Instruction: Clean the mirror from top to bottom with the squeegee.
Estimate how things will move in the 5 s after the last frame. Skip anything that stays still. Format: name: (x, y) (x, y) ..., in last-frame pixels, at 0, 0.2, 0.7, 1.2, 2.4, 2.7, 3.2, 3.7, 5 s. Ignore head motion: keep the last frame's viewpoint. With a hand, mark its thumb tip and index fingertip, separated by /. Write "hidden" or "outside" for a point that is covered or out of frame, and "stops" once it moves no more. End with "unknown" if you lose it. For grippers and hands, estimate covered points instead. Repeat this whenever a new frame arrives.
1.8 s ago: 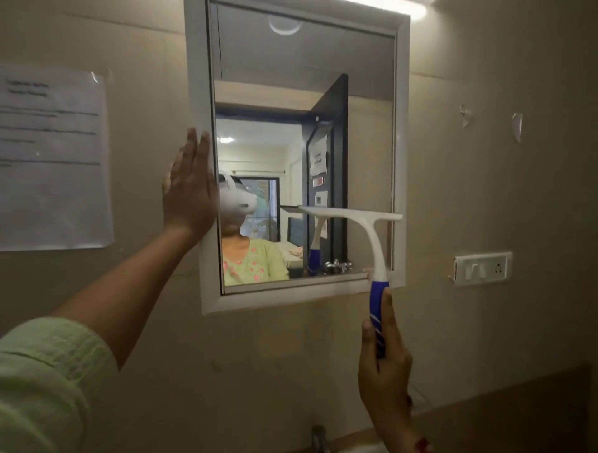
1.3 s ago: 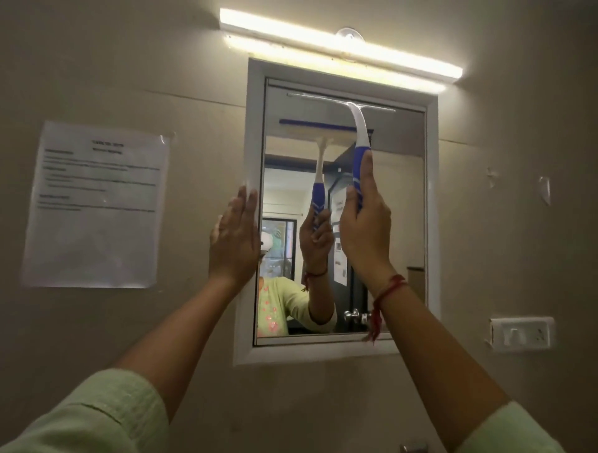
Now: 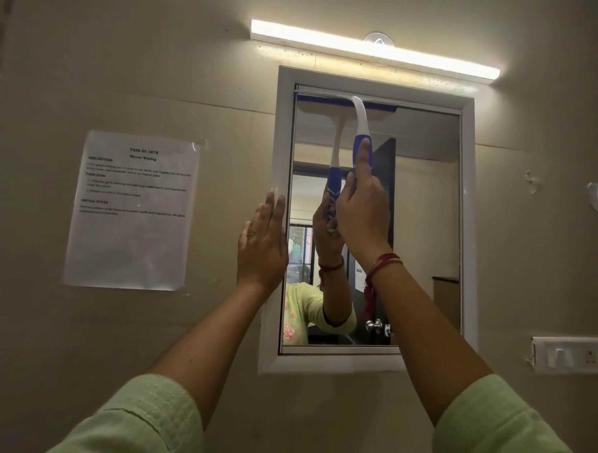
white and blue squeegee: (363, 126) (361, 129) (363, 144) (362, 173) (359, 279) (358, 317) (358, 360) (358, 404) (406, 335)
right hand: (348, 175)/(375, 140) (347, 178)/(373, 143) (350, 193)/(375, 157) (344, 224)/(372, 189) (341, 343)/(368, 306) (338, 383)/(364, 344) (341, 438)/(366, 389) outside/(366, 436) (394, 408)/(416, 366)

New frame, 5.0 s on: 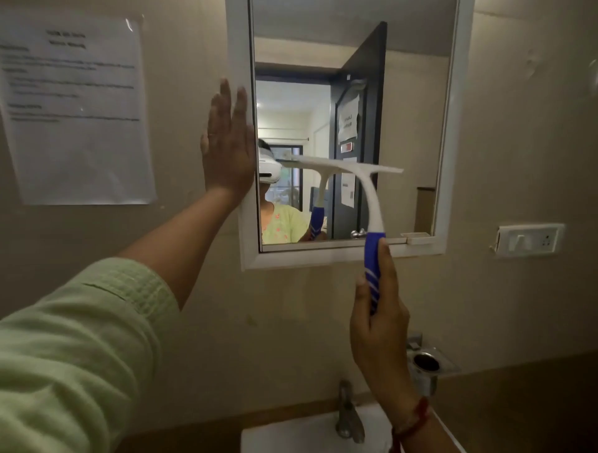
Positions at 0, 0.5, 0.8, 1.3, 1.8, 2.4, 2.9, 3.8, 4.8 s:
white and blue squeegee: (376, 217) (408, 59) (407, 9) outside outside (391, 35) (389, 92) (385, 195) (382, 292)
right hand: (361, 280)/(383, 242) (391, 120)/(420, 78) (390, 76)/(420, 30) (377, 44)/outside (379, 48)/outside (373, 99)/(402, 55) (370, 153)/(398, 114) (366, 251)/(393, 217) (369, 352)/(391, 315)

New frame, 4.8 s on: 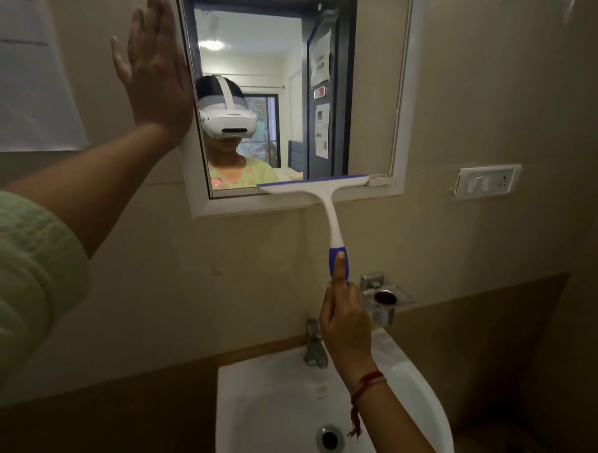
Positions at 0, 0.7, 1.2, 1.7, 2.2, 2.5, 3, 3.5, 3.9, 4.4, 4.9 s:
white and blue squeegee: (335, 233) (352, 119) outside outside outside outside outside outside outside (384, 32) (381, 103)
right hand: (323, 289)/(342, 253) (340, 190)/(366, 145) outside outside outside outside outside outside (371, 20)/outside (367, 93)/(385, 59) (364, 154)/(382, 123)

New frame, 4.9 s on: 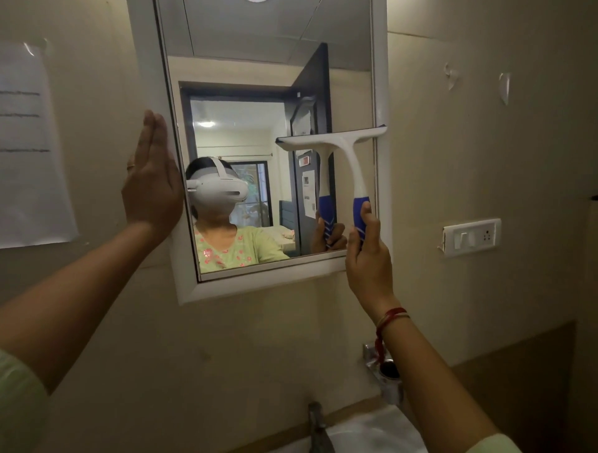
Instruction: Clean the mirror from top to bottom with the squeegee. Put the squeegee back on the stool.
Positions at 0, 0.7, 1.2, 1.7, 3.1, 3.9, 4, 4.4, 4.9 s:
white and blue squeegee: (359, 184) (376, 272) (377, 301) (382, 297) outside outside outside outside outside
left hand: (167, 153)/(152, 114) (165, 152)/(151, 115) (165, 153)/(150, 117) (167, 153)/(154, 115) outside outside outside outside outside
right hand: (349, 229)/(362, 201) (368, 318)/(378, 296) (368, 349)/(377, 323) (377, 348)/(386, 322) outside outside outside outside outside

